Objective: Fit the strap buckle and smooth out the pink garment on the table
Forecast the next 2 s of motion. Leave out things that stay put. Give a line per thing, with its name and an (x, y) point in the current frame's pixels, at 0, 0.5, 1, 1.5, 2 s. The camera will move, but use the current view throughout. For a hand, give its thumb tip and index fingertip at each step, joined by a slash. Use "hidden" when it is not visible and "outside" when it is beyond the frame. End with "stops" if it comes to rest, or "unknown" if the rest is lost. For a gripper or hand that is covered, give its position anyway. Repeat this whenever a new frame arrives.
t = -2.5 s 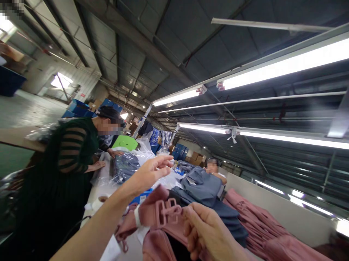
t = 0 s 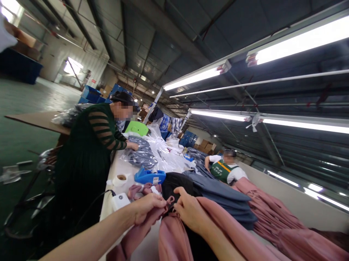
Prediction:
pink strap with buckle: (143, 227) (161, 213) (164, 213) (145, 223) (143, 221)
pink zippered fabric bag: (202, 233) (208, 240) (209, 241) (214, 247) (216, 249)
left hand: (168, 205)/(164, 208) (168, 213)/(168, 212) (172, 208)/(171, 211) (173, 208)/(167, 212) (171, 214)/(167, 217)
right hand: (180, 205)/(174, 198) (179, 207)/(177, 212) unknown

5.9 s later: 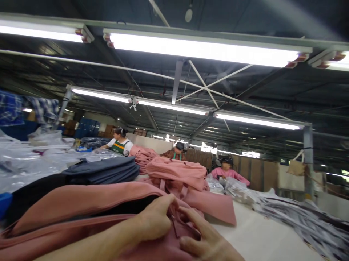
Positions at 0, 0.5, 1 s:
pink zippered fabric bag: (101, 216) (117, 214) (129, 212)

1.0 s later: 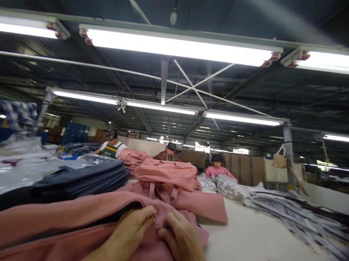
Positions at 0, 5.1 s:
pink zippered fabric bag: (101, 226) (111, 248)
right hand: (163, 228)/(165, 233) (164, 216)/(160, 217)

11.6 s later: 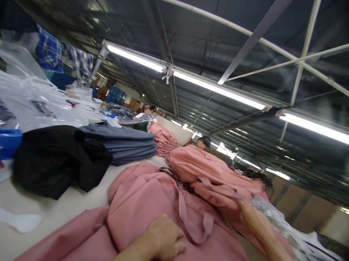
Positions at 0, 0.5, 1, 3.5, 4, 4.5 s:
pink fabric bag with handles: (232, 204) (270, 223) (276, 225) hidden hidden outside
right hand: (244, 209)/(238, 206) (318, 210)/(309, 210) (328, 220)/(325, 224) unknown

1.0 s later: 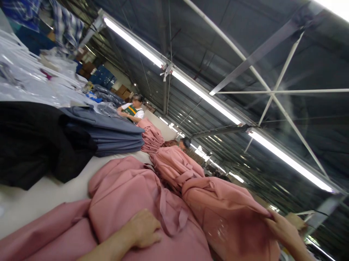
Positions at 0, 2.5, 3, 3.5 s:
pink fabric bag with handles: (232, 217) hidden outside outside

